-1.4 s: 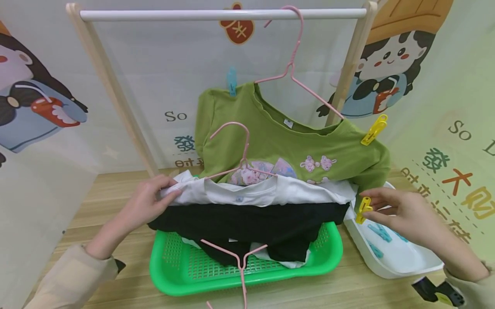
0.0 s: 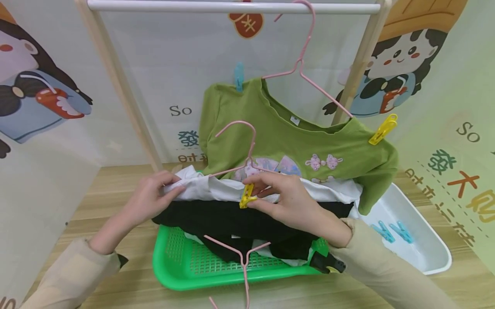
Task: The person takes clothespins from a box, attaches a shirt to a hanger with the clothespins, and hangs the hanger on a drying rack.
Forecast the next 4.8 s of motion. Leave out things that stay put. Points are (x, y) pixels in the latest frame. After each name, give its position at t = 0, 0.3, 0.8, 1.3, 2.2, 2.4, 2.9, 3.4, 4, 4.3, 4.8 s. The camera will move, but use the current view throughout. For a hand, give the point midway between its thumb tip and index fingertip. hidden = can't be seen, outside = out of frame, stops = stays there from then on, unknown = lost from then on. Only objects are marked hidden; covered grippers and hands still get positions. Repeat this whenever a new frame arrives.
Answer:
yellow clothespin: (247, 196) (213, 187) (187, 177) (182, 179) (178, 178) (178, 179) (178, 180) (178, 180) (178, 184) stops
white T-shirt: (228, 191) (291, 189) (292, 192) (292, 192) (292, 192) (292, 193) (292, 192) (292, 191) (284, 191) (269, 194) (286, 191)
right hand: (240, 193) (208, 185) (184, 175) (178, 177) (176, 176) (175, 174) (176, 179) (176, 179) (179, 177) (189, 193) (229, 206)

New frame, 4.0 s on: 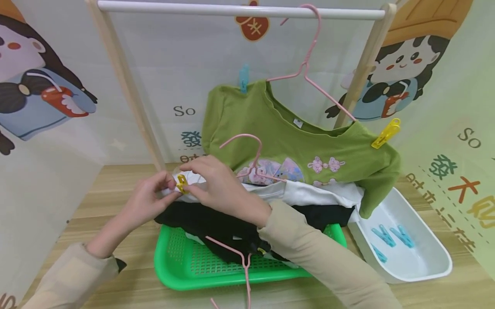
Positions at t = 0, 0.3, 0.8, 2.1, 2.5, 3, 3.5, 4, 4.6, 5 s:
blue clothespin: (379, 254) (379, 254) (379, 254) (379, 254) (379, 254) (379, 254) (377, 237) (386, 220) (375, 212) (347, 198)
white T-shirt: (286, 193) (271, 195) (288, 193) (264, 195) stops
right hand: (182, 177) (193, 193) (232, 206) (343, 212) (358, 226) (356, 236) (357, 232) (366, 216) (358, 209) (337, 196)

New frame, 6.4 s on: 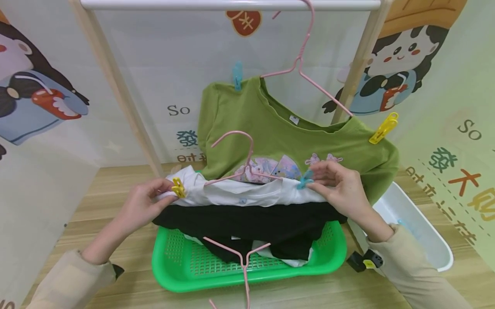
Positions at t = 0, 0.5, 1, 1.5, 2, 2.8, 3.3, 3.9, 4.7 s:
yellow clothespin: (179, 188) (178, 188) (179, 185) (178, 189) (175, 187) (174, 118) (179, 79) (186, 83) (203, 84)
blue clothespin: (305, 179) (306, 178) (306, 177) (306, 181) (310, 185) (328, 125) (335, 89) (332, 93) (329, 100)
white T-shirt: (261, 195) (260, 195) (261, 194) (260, 196) (258, 194) (255, 169) (256, 151) (257, 154) (262, 158)
pink wire hanger: (248, 166) (248, 165) (247, 162) (248, 170) (247, 177) (253, 91) (261, 45) (263, 53) (264, 62)
left hand: (174, 192) (176, 192) (175, 191) (175, 193) (173, 188) (172, 132) (176, 96) (182, 100) (185, 108)
right hand: (298, 178) (307, 177) (315, 183) (308, 188) (315, 189) (335, 143) (349, 113) (343, 117) (339, 124)

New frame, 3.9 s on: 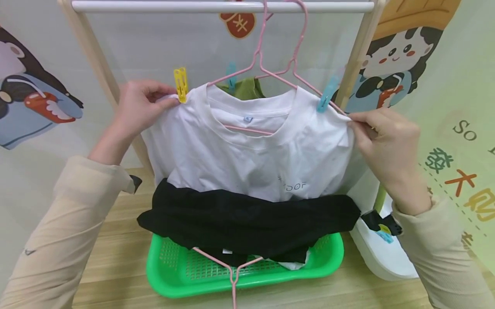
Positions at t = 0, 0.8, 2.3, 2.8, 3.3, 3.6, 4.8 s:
yellow clothespin: (181, 85) (198, 86) stops
blue clothespin: (386, 236) (386, 236) (386, 236) (386, 236) (385, 225) (384, 220) (397, 201)
white T-shirt: (254, 156) (258, 160) (266, 159) stops
pink wire hanger: (234, 280) (234, 280) (234, 280) (234, 280) (234, 279) (232, 278) (233, 178)
left hand: (177, 102) (180, 110) (174, 231) (173, 228) (173, 225) (173, 222) (169, 203)
right hand: (338, 119) (334, 125) (364, 200) (360, 221) unknown

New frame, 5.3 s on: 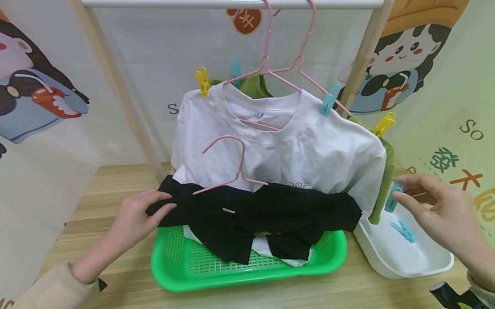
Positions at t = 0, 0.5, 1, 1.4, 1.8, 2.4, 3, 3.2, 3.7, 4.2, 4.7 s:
blue clothespin: (394, 197) (337, 195) (284, 194) (235, 199) (193, 196) (174, 195) stops
black T-shirt: (257, 213) (257, 212) (256, 213) (239, 222) (231, 234) (233, 238) (233, 239) (233, 239) (270, 203) (231, 224) (253, 215)
right hand: (377, 187) (327, 186) (277, 186) (230, 191) (191, 189) (171, 188) (170, 191) (170, 192) (181, 197) (227, 203) (256, 203)

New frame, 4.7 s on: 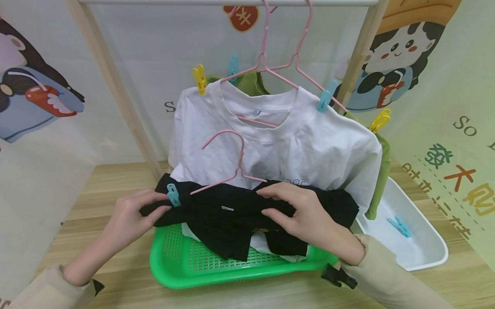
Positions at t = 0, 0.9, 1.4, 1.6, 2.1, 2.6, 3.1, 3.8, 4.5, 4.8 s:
right hand: (254, 200) (303, 201) (324, 203) (336, 204) (364, 205) (375, 205) (376, 210) (376, 213) (373, 221) (373, 218)

